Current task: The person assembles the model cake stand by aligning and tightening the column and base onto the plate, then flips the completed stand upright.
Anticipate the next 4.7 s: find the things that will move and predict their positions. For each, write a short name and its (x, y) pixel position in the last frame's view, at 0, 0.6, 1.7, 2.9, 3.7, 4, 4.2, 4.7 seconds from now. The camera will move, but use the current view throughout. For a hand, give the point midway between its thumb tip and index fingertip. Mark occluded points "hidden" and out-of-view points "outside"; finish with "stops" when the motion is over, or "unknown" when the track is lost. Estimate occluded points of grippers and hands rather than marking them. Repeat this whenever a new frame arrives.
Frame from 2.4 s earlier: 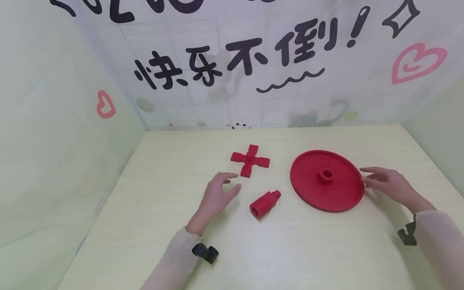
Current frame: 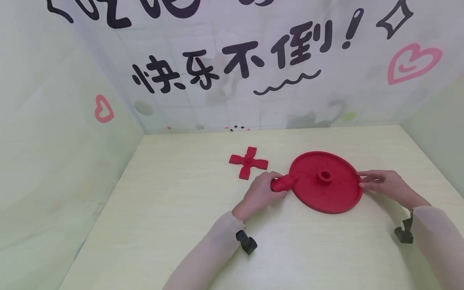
red cylindrical column: (283, 184) (302, 173) (321, 166) (325, 167) (330, 167) stops
left hand: (277, 185) (295, 176) (313, 168) (321, 166) (327, 167) (326, 163) stops

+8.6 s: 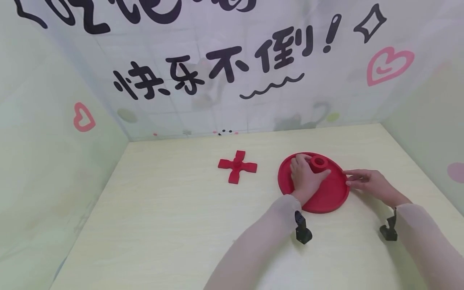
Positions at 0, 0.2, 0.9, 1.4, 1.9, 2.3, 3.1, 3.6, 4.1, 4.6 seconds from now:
left hand: (311, 163) (310, 164) (309, 162) (310, 163) (310, 165) (312, 163) (310, 164) (289, 166) (250, 167) (229, 173)

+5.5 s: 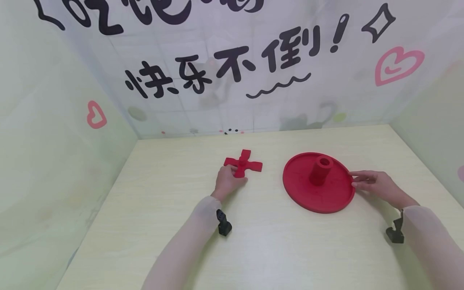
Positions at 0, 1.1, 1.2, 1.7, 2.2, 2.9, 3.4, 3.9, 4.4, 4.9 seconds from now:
red cross-shaped base: (243, 164) (246, 164) (247, 164) (257, 160) (271, 157) (289, 153) (294, 150) (302, 146) (313, 145) (319, 149)
left hand: (234, 174) (233, 172) (234, 171) (245, 166) (258, 163) (274, 157) (281, 151) (296, 148) (306, 144) (318, 147)

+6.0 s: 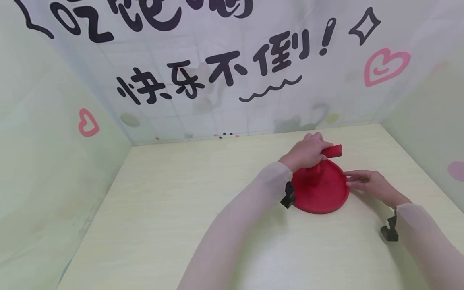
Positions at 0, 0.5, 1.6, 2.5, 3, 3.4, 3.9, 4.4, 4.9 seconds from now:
left hand: (321, 154) (322, 155) (324, 163) (310, 167) (300, 160) (303, 157) (319, 168) (314, 167) (304, 161)

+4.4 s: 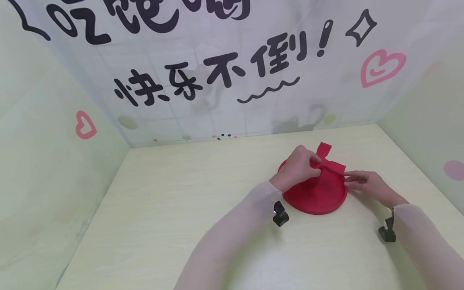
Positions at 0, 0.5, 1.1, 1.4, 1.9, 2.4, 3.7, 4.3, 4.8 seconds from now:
left hand: (312, 168) (302, 161) (309, 163) (313, 169) (306, 165) (304, 163) (312, 168) (304, 164) (317, 166)

